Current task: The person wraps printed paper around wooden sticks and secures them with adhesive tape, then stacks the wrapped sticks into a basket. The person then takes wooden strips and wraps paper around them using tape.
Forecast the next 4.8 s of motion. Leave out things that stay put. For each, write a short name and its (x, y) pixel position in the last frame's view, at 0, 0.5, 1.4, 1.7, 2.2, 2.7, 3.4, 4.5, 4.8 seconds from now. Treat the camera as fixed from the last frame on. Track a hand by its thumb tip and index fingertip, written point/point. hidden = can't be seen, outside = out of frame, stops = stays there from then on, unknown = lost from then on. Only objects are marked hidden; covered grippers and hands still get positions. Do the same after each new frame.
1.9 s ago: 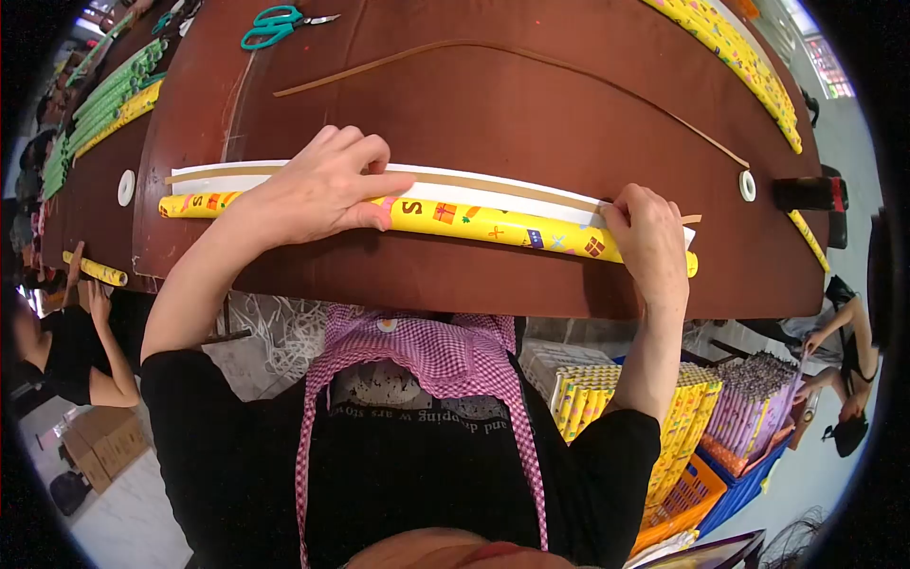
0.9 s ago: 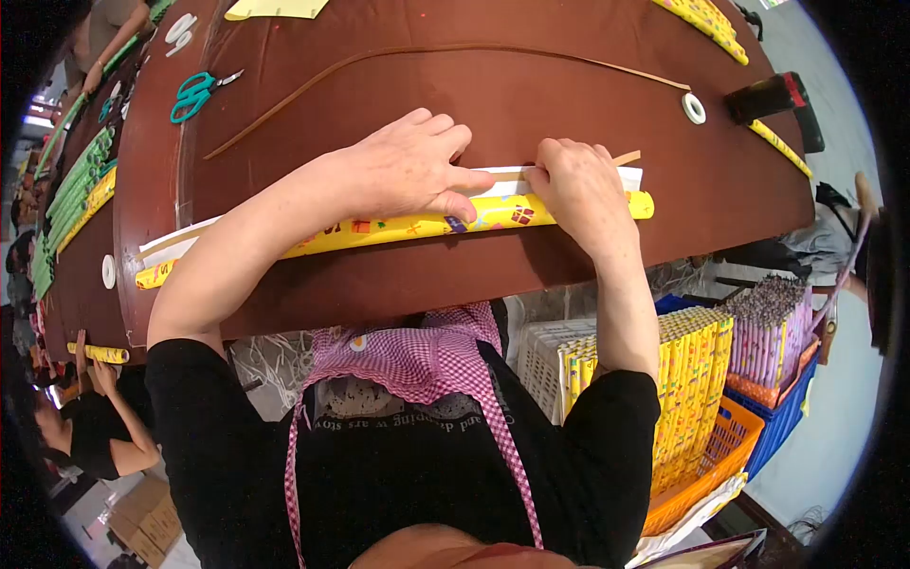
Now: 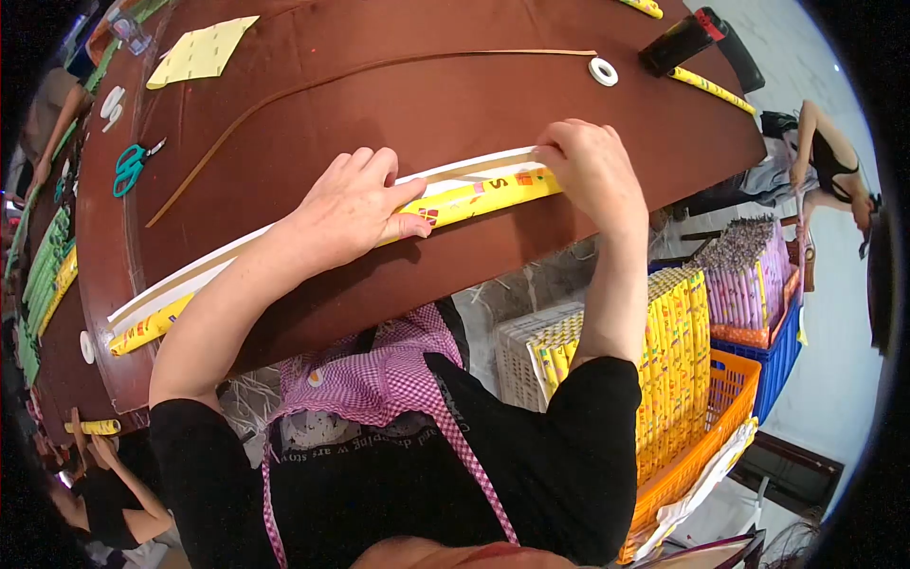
yellow printed paper roll: (348, 235) (352, 235) (352, 234) (354, 236) (370, 236) (390, 226) (362, 233) (249, 272) (242, 277)
thin brown wooden strip: (341, 206) (346, 203) (345, 202) (346, 204) (364, 202) (378, 194) (354, 202) (237, 245) (229, 253)
left hand: (425, 231)/(412, 190) (426, 235)/(415, 189) (423, 236)/(419, 187) (427, 234)/(419, 183) (490, 201)/(480, 170) (548, 177)/(544, 155) (332, 263)/(331, 237) (318, 262)/(313, 247) (306, 270)/(295, 245)
right hand: (547, 148)/(552, 147) (560, 147)/(565, 145) (557, 147)/(568, 148) (554, 149)/(567, 147) (555, 148)/(566, 147) (558, 147)/(565, 145) (558, 146)/(568, 142) (393, 242)/(369, 209) (392, 232)/(369, 204)

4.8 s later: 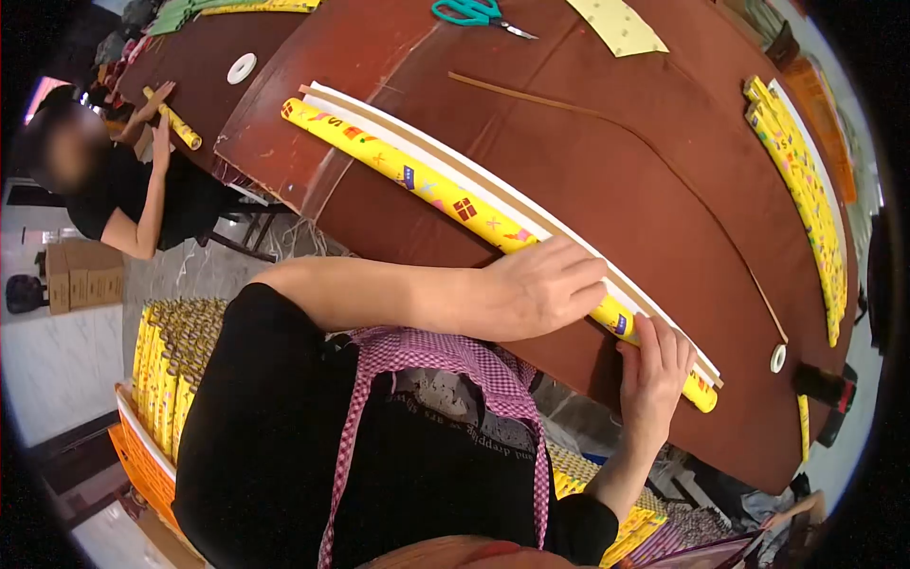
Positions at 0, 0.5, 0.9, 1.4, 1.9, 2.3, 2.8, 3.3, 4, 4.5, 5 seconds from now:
yellow printed paper roll: (505, 233) (513, 237) (512, 235) (502, 226) (500, 225) (496, 221) (492, 218) (497, 223) (518, 239) (530, 245) (592, 273)
left hand: (575, 310)/(592, 289) (453, 214)/(465, 199) (454, 209)/(467, 192) (455, 205)/(463, 191) (455, 206)/(460, 196) (455, 205)/(462, 194) (454, 205)/(458, 195) (449, 209)/(454, 197) (499, 246)/(519, 224) (505, 262)/(533, 245) (522, 252)/(559, 231)
right hand: (628, 344)/(643, 317) (634, 343)/(646, 317) (636, 337)/(649, 306) (584, 237)/(581, 220) (579, 236)/(580, 227) (578, 237)/(578, 235) (575, 247)/(573, 244) (551, 282)/(560, 255) (555, 283)/(562, 264) (559, 285)/(565, 265) (566, 289)/(577, 276)

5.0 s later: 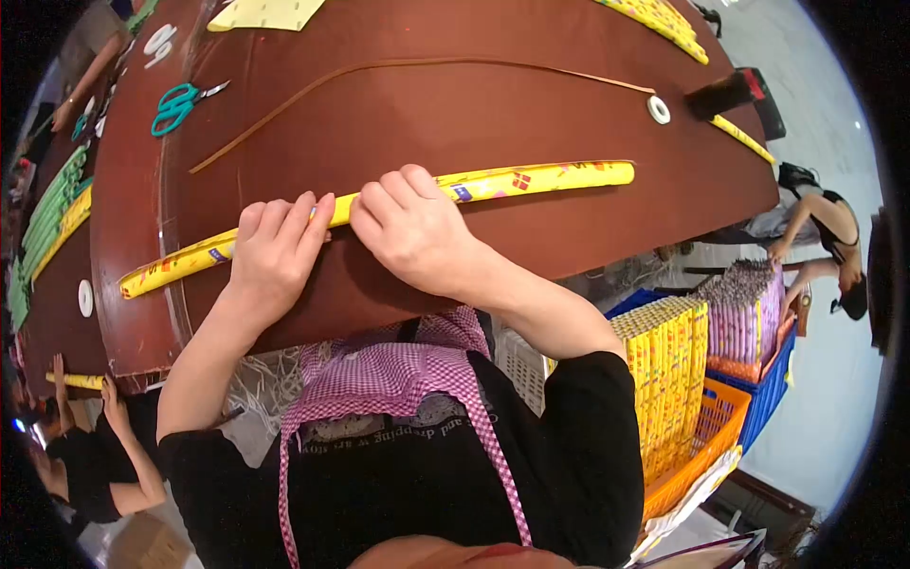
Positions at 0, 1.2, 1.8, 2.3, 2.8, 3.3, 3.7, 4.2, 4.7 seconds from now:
yellow printed paper roll: (384, 199) (435, 195) (426, 199) (427, 197) (272, 228) (258, 225) (278, 222) (237, 245) (226, 247)
left hand: (321, 239)/(327, 197) (316, 241)/(332, 210) (313, 241)/(330, 210) (313, 238)/(332, 207) (319, 253)/(321, 210) (325, 243)/(315, 220) (124, 263)/(113, 281) (135, 266)/(102, 285) (126, 286)/(108, 277)
right hand: (374, 230)/(370, 214) (635, 163)/(633, 173) (623, 168)/(620, 179) (638, 171)/(627, 168) (655, 162)/(661, 153) (364, 219)/(334, 180) (361, 217)/(332, 181) stops

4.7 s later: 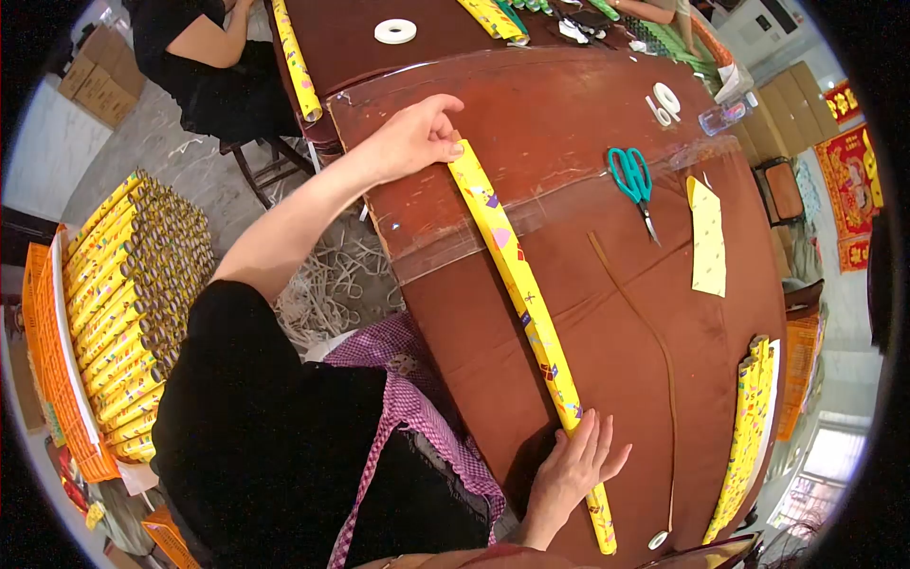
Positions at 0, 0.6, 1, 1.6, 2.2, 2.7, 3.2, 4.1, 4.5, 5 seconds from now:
yellow printed paper roll: (540, 330) (543, 332) (550, 354) (561, 361) (577, 394) (580, 398) (596, 426) (614, 433) stops
left hand: (458, 150)/(459, 111) (459, 143)/(469, 124) (457, 146)/(471, 126) (454, 147)/(469, 134) (548, 383)/(603, 377) (549, 370)/(589, 391) (563, 402)/(591, 407) (594, 404)/(625, 416) stops
right hand: (568, 436)/(595, 413) (570, 435)/(597, 412) (573, 436)/(598, 414) (584, 436)/(606, 419) (585, 438)/(608, 421) (587, 438)/(609, 422) (592, 442)/(612, 427) (574, 446)/(632, 449) (583, 479)/(643, 482) (569, 482)/(615, 497)

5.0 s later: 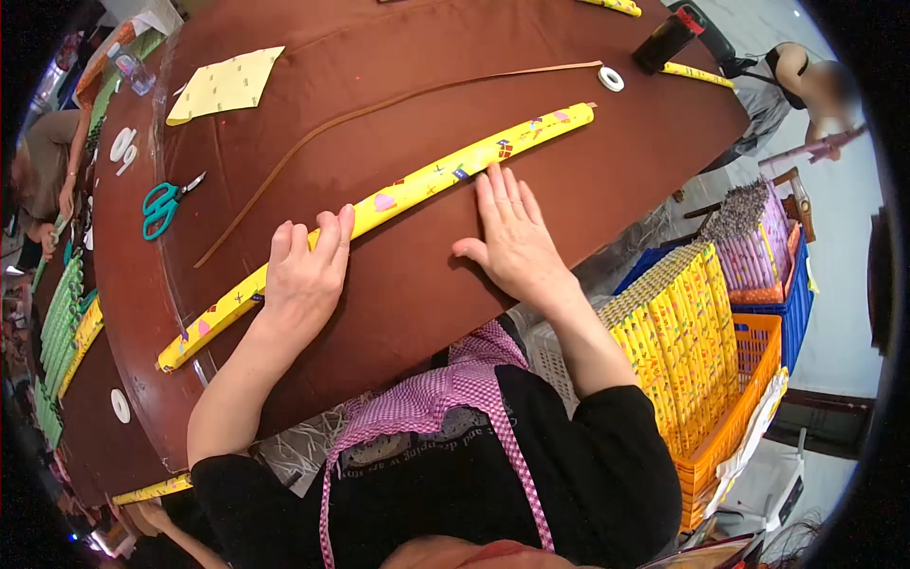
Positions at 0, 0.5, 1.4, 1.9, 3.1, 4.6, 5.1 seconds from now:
yellow printed paper roll: (381, 206) (394, 202) (405, 198) (404, 195) (370, 209) (321, 235) (308, 245)
left hand: (327, 253)/(342, 210) (329, 254)/(347, 210) (328, 255)/(346, 215) (328, 256)/(344, 214) (325, 252)/(335, 209) (380, 278)/(332, 220) (383, 291)/(328, 226)
right hand: (455, 247)/(489, 175) (441, 196)/(487, 123) (489, 173)/(540, 129) (516, 148)/(563, 116) (590, 130)/(613, 105) (437, 188)/(392, 176) (435, 189)/(388, 181)

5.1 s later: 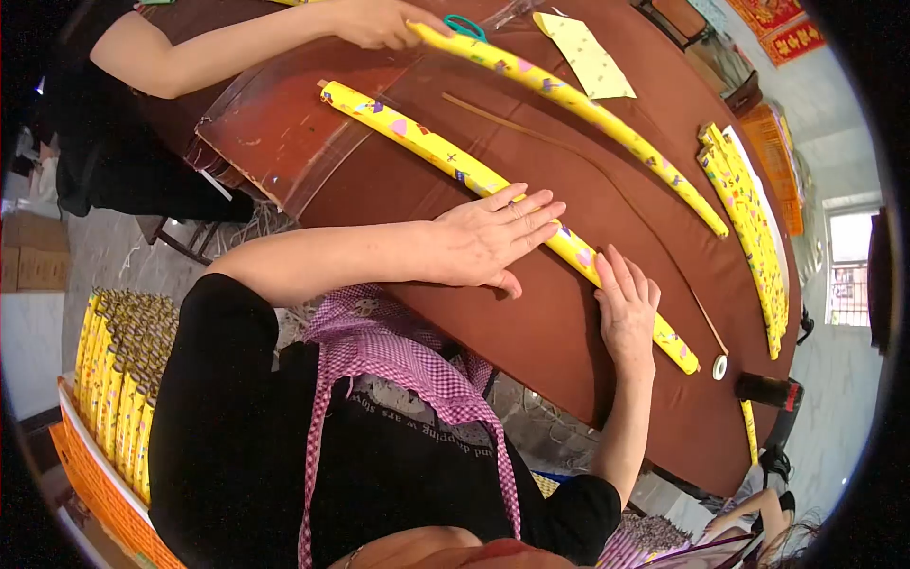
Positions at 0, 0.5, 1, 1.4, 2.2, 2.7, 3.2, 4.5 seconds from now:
yellow printed paper roll: (519, 208) (523, 210) (520, 205) (525, 208) (510, 200) (505, 198) (498, 191) (487, 183)
left hand: (514, 293)/(551, 223) (447, 311)/(496, 234) (435, 272)/(484, 197) (476, 282)/(527, 214) (430, 264)/(461, 180) (418, 235)/(439, 154) (411, 218)/(427, 139) (358, 124)/(376, 99)

